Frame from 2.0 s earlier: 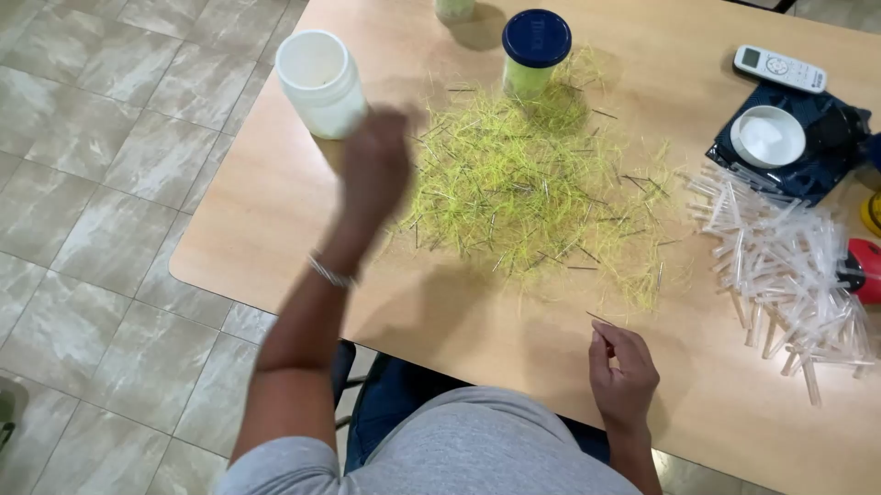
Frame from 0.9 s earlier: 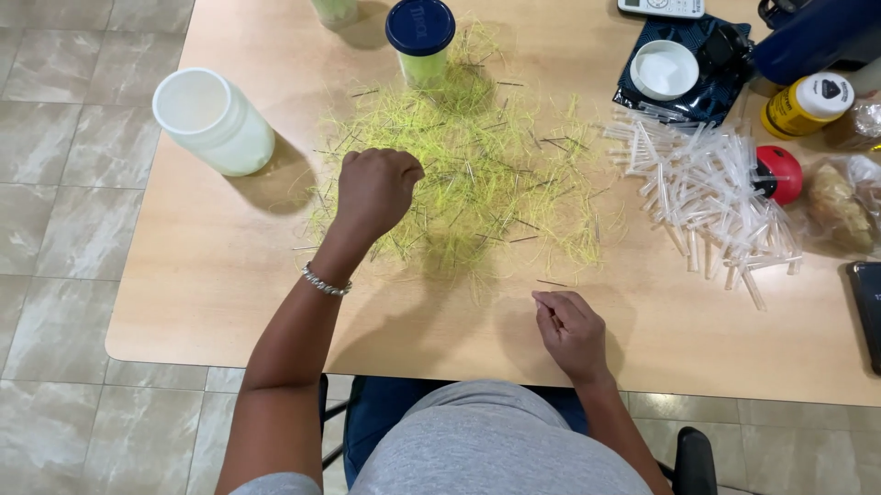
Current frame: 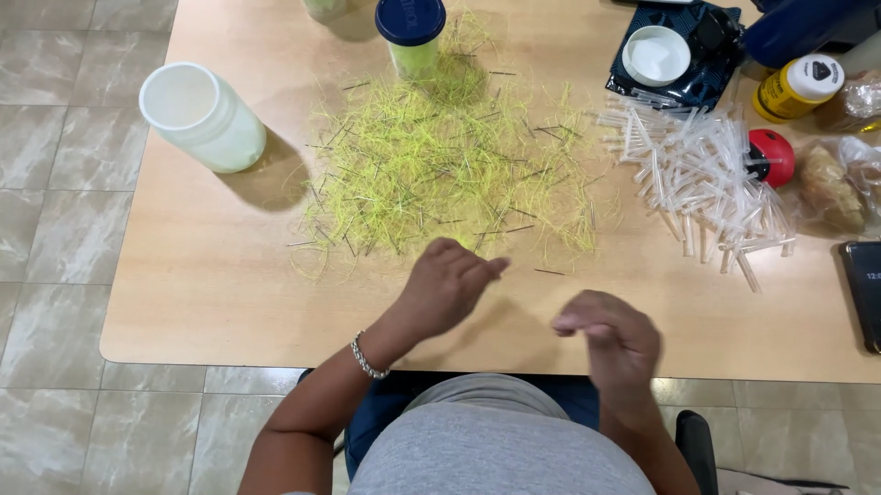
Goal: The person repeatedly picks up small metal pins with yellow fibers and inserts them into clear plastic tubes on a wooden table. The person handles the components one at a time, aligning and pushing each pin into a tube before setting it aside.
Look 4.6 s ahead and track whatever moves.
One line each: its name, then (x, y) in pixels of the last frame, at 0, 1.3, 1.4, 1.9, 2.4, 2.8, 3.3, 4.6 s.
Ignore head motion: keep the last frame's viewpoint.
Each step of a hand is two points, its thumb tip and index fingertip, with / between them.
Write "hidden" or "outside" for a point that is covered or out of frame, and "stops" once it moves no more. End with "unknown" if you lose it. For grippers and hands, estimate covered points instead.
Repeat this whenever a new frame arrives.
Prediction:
metal pin with yellow thread: (534, 302) (812, 335) (832, 338) (562, 257) (530, 224) (654, 220) (651, 229) (548, 257)
left hand: (494, 275)/(501, 263) (357, 166)/(334, 176) (340, 154)/(316, 165) (468, 248)/(458, 221) (431, 220)/(444, 207) (362, 194)/(370, 190) (358, 215)/(329, 209) (543, 260)/(555, 225)

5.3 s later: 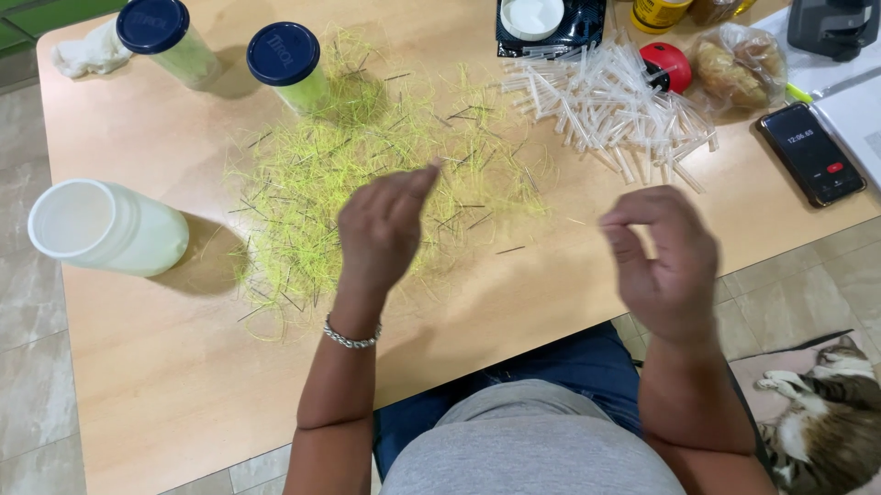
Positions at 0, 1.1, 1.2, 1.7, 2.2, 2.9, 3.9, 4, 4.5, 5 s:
metal pin with yellow thread: (578, 221) (497, 203) (496, 203) (501, 246) (499, 246) (501, 234) (495, 227) (504, 238) (504, 243) (491, 226)
left hand: (412, 182)/(437, 167) (466, 224)/(473, 207) (463, 220)/(475, 211) (494, 267)/(505, 239) (492, 277)/(501, 237) (493, 237)/(504, 235) (497, 250)/(502, 216) (502, 263)/(512, 233) (504, 268)/(514, 231) (496, 244)/(492, 202)
right hand: (611, 217)/(608, 223) (527, 219)/(524, 199) (515, 223)/(513, 197) (514, 215)/(514, 220) (521, 227)/(520, 232) (520, 240)/(519, 248) (548, 215)/(538, 208) (530, 221)/(520, 210) (517, 229)/(513, 226) (507, 246)/(502, 250)

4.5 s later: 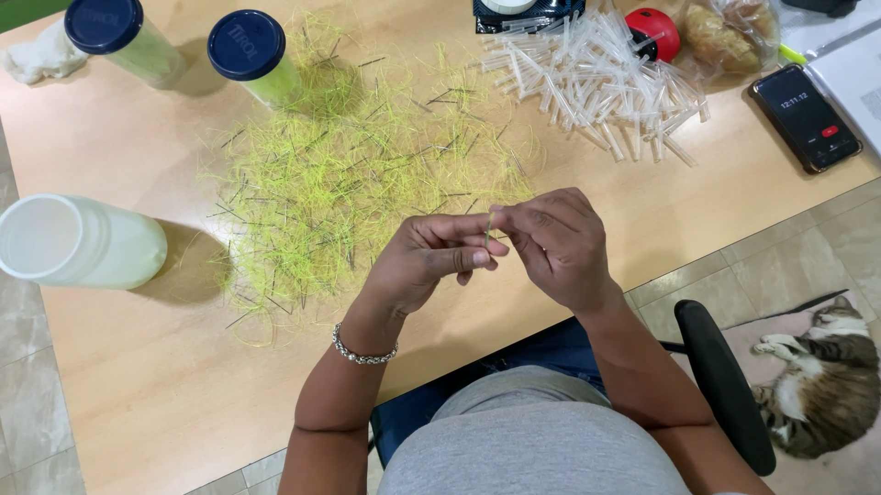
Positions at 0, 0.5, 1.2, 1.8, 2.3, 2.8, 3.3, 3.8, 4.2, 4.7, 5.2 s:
metal pin with yellow thread: (487, 234) (473, 217) (435, 165) (493, 237) (484, 225) (467, 210) (498, 214) (490, 221) (504, 251) (488, 229) (503, 224)
left hand: (489, 260)/(498, 220) (480, 236)/(472, 192) (423, 182)/(437, 164) (490, 264)/(502, 229) (488, 256)/(491, 210) (480, 236)/(467, 190) (484, 226)/(508, 211) (491, 242)/(496, 205) (497, 276)/(512, 243) (491, 256)/(495, 216) (495, 240)/(518, 229)
right hand: (500, 219)/(495, 217) (491, 237)/(487, 241) (739, 229)/(738, 225) (501, 223)/(495, 214) (500, 231)/(492, 232) (499, 250)/(486, 261) (535, 252)/(521, 268) (555, 228)/(550, 208) (525, 223)/(514, 215) (498, 243)/(493, 238) (506, 233)/(507, 234)

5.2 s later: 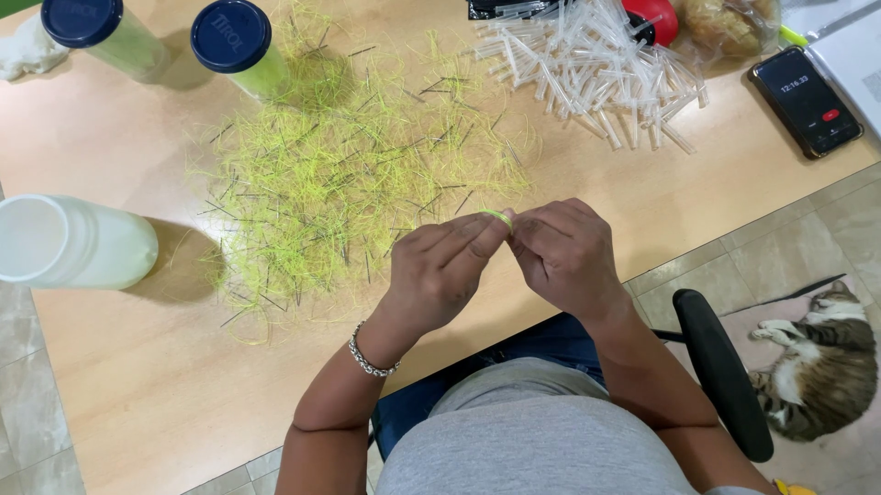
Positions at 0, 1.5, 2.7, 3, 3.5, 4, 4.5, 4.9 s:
metal pin with yellow thread: (498, 217) (591, 209) (603, 170) (620, 169) (672, 152) (664, 154) (551, 201) (511, 220)
clear plastic tube: hidden (637, 125) (637, 125) (637, 125) (628, 122) (617, 118) (530, 205) (498, 225)
left hand: (490, 234)/(514, 222) (585, 224)/(578, 191) (606, 186)/(599, 164) (621, 172)/(607, 158) (652, 115)/(625, 119) (617, 137)/(615, 134) (526, 210)/(528, 220) (493, 229)/(494, 241)
right hand: (502, 227)/(502, 227) (603, 206)/(603, 207) (611, 188)/(613, 171) (630, 169)/(631, 164) (674, 154)/(671, 154) (663, 157)/(663, 157) (557, 201)/(555, 199) (521, 215)/(518, 218)

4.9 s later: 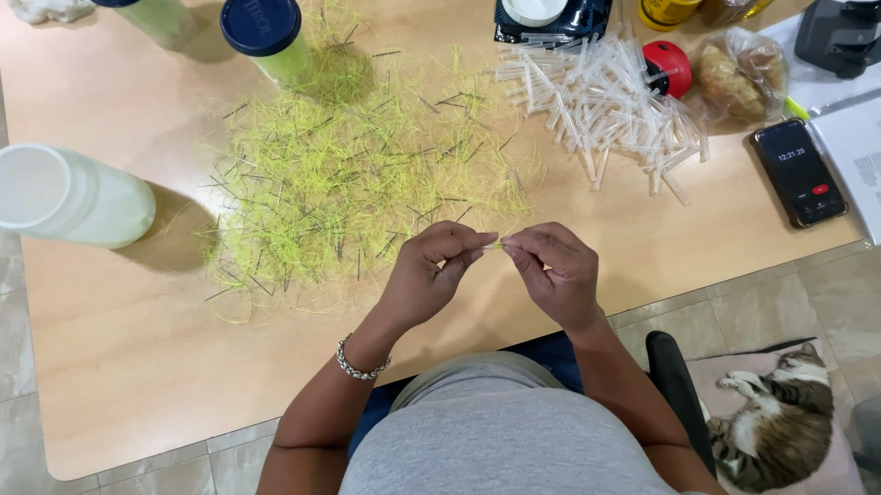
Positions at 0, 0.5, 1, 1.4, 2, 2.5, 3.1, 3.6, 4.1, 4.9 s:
metal pin with yellow thread: (500, 245) (489, 253) (487, 255) (482, 258) (487, 259) (489, 257) (491, 259) (490, 258) (488, 258) hidden
clear plastic tube: (486, 247) (474, 254) (478, 257) (474, 258) (480, 261) (483, 257) (486, 259) (486, 258) (486, 258) (148, 192)
left hand: (480, 250)/(480, 263) (487, 258)/(482, 253) (480, 262)/(484, 251) (475, 261)/(479, 241) (476, 262)/(477, 239) (478, 262)/(479, 244) (477, 260)/(478, 248) (475, 261)/(478, 248) (477, 262)/(477, 251) (149, 171)/(149, 148)
right hand: (509, 242)/(507, 244) (498, 249)/(494, 251) (500, 247)/(497, 250) (494, 248)/(494, 252) (485, 259)/(483, 250) (498, 253)/(497, 250) (497, 261)/(500, 252) (498, 259)/(500, 254) (497, 258)/(499, 255) (501, 252)/(498, 239)

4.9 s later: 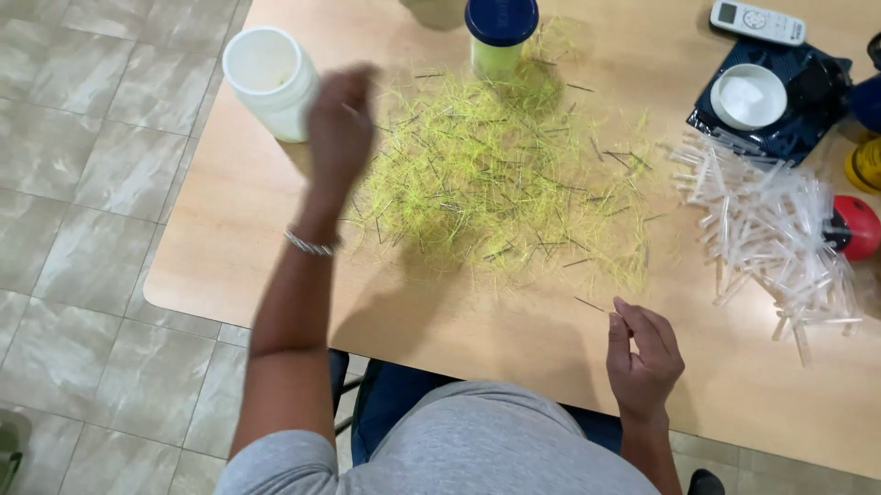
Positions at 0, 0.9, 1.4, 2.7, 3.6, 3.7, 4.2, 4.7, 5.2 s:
metal pin with yellow thread: hidden (412, 110) (467, 141) (807, 326) outside outside outside outside (441, 79)
left hand: (365, 95)/(375, 77) (412, 121)/(403, 145) (484, 160)/(498, 162) (479, 171)/(476, 185) (379, 142)/(382, 129) (376, 142)/(379, 128) (401, 120)/(398, 120) (561, 270)/(613, 199) (471, 13)/(492, 56)
right hand: (618, 315)/(621, 302) (604, 319)/(603, 303) (585, 291)/(582, 283) (787, 309)/(784, 319) unknown

